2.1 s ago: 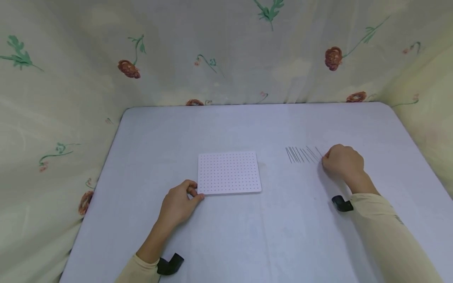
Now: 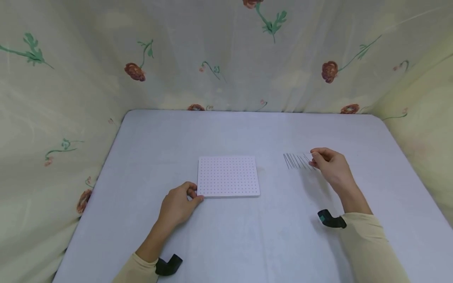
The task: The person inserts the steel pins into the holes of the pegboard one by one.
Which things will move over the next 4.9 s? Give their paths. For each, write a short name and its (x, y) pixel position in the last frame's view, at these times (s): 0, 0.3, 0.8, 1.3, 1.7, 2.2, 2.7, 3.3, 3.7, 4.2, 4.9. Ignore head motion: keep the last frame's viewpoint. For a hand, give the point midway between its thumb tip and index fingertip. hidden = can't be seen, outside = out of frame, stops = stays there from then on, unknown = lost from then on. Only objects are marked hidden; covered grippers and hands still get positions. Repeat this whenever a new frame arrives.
thin steel pin: (306, 156) (302, 153) (292, 145) (275, 147) (255, 154) (230, 166) (223, 172) stops
right hand: (311, 151) (307, 150) (301, 143) (284, 143) (264, 149) (237, 161) (230, 166) (228, 166) (228, 165) (227, 168) (225, 168)

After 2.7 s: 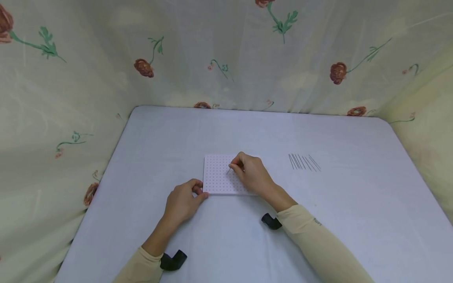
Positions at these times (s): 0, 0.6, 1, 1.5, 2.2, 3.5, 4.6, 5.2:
right hand: (236, 165) (234, 164) (233, 164) (232, 166) (230, 167) (320, 157) (321, 169) (322, 171)

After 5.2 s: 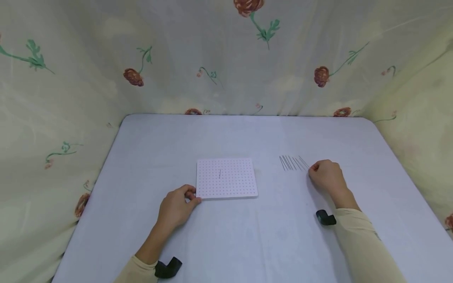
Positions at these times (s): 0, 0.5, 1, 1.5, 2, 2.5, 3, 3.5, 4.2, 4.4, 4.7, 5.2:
thin steel pin: (304, 163) (304, 162) (311, 163) (308, 160) (303, 161) (302, 160) (294, 158) (280, 159) (248, 164) (241, 165) (234, 168) (226, 172)
right hand: (311, 170) (309, 174) (315, 170) (313, 163) (310, 162) (310, 161) (301, 154) (287, 153) (255, 157) (249, 159) (242, 161) (234, 165)

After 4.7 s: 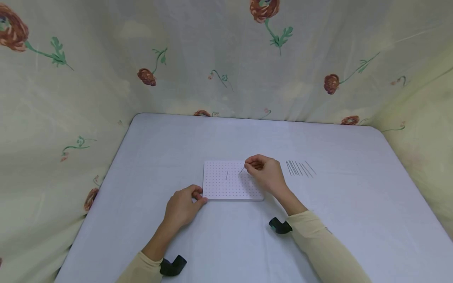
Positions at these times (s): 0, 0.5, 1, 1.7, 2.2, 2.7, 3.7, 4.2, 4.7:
thin steel pin: (241, 171) (234, 174) stops
right hand: (249, 164) (241, 168) (238, 170) (236, 172) (234, 172) (242, 173) (313, 161) (320, 169) (318, 173)

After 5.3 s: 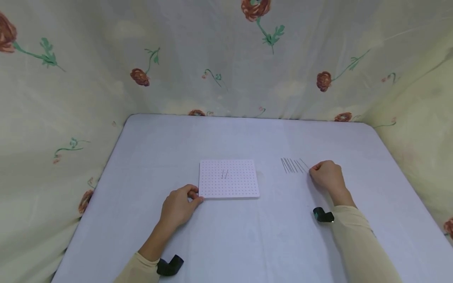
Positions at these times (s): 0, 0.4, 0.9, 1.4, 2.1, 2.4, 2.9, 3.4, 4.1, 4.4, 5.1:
thin steel pin: (304, 164) (304, 164) (305, 164) (314, 162) (310, 160) (305, 161) (301, 163) (290, 162) (266, 164) (257, 167) (241, 172)
right hand: (312, 171) (311, 173) (309, 173) (316, 170) (314, 162) (313, 162) (309, 162) (297, 160) (276, 161) (267, 163) (251, 168)

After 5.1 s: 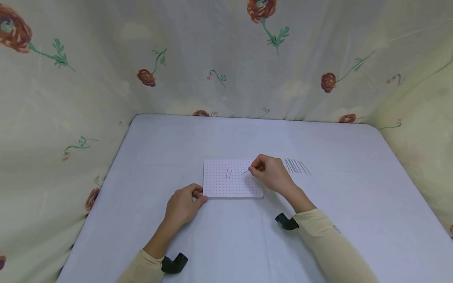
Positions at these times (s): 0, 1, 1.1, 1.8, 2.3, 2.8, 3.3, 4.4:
thin steel pin: (246, 172) (237, 175) stops
right hand: (255, 168) (246, 170) (246, 171) (240, 171) (240, 172) (255, 168) (300, 164) (313, 173)

